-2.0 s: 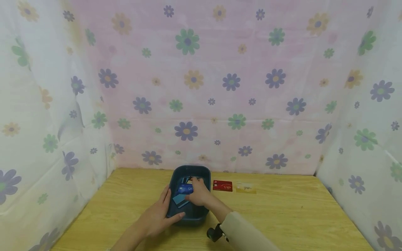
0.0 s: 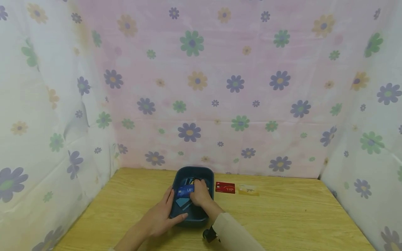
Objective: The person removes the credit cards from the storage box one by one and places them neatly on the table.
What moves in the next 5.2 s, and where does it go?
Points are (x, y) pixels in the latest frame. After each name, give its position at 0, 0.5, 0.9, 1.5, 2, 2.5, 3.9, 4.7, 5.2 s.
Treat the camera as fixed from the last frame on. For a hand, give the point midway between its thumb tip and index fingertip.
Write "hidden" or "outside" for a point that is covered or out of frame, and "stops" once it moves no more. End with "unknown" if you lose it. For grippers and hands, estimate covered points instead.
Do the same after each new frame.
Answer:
dark blue VIP card: (187, 190) (188, 188) (188, 186) (192, 183) (203, 184) (209, 185) (240, 189) (264, 190) (270, 189)
right hand: (189, 188) (189, 186) (187, 182) (193, 178) (204, 179) (210, 180) (242, 186) (265, 187) (271, 186)

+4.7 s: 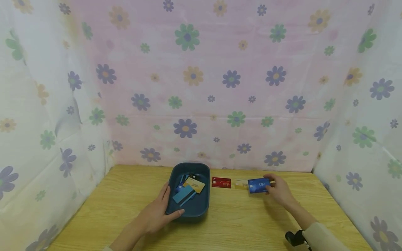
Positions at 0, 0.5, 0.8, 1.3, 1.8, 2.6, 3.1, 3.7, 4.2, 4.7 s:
dark blue VIP card: (259, 185) (265, 184) stops
right hand: (260, 182) (267, 181) (268, 182) (266, 182) (265, 183) (264, 183) (265, 183) (263, 180) (254, 179) (243, 180)

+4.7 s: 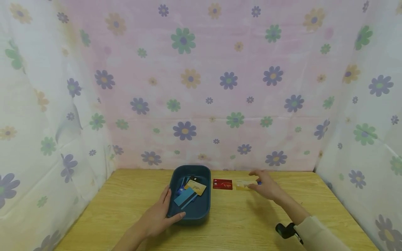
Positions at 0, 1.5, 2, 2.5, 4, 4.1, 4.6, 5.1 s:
right hand: (244, 181) (210, 185) (197, 190) (189, 190) (183, 194) (184, 193) (182, 190) (182, 189)

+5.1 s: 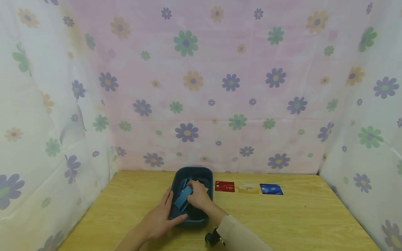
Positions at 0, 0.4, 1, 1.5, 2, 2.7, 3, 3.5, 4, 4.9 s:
light blue card with black stripe: (184, 199) (184, 199) (186, 197) (189, 196) (191, 196) (198, 194) (201, 192) (209, 191) (213, 190) (227, 193)
right hand: (184, 191) (184, 190) (186, 189) (189, 189) (192, 190) (199, 189) (202, 188) (210, 186) (213, 188) (228, 191)

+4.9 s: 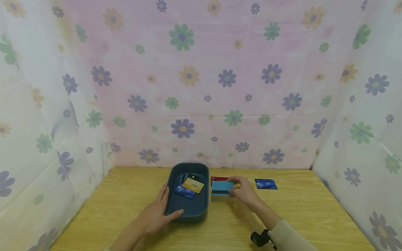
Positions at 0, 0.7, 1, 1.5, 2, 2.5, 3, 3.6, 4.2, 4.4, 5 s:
right hand: (224, 186) (223, 191) (221, 191) (219, 191) (219, 192) (219, 193) (218, 193) (217, 193) (211, 186) (206, 186) (197, 185)

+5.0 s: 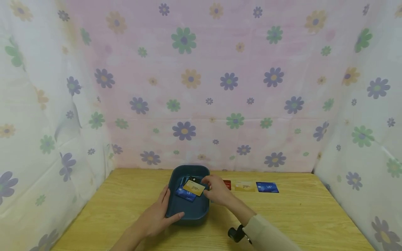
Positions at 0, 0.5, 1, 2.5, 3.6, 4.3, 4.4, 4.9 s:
gold VIP card: (194, 188) (194, 188) (192, 187) (185, 185) (185, 184) (183, 184) (184, 187) (189, 192)
right hand: (198, 188) (186, 189) (188, 186) (186, 188) (185, 182) (186, 182) (186, 184) (192, 187)

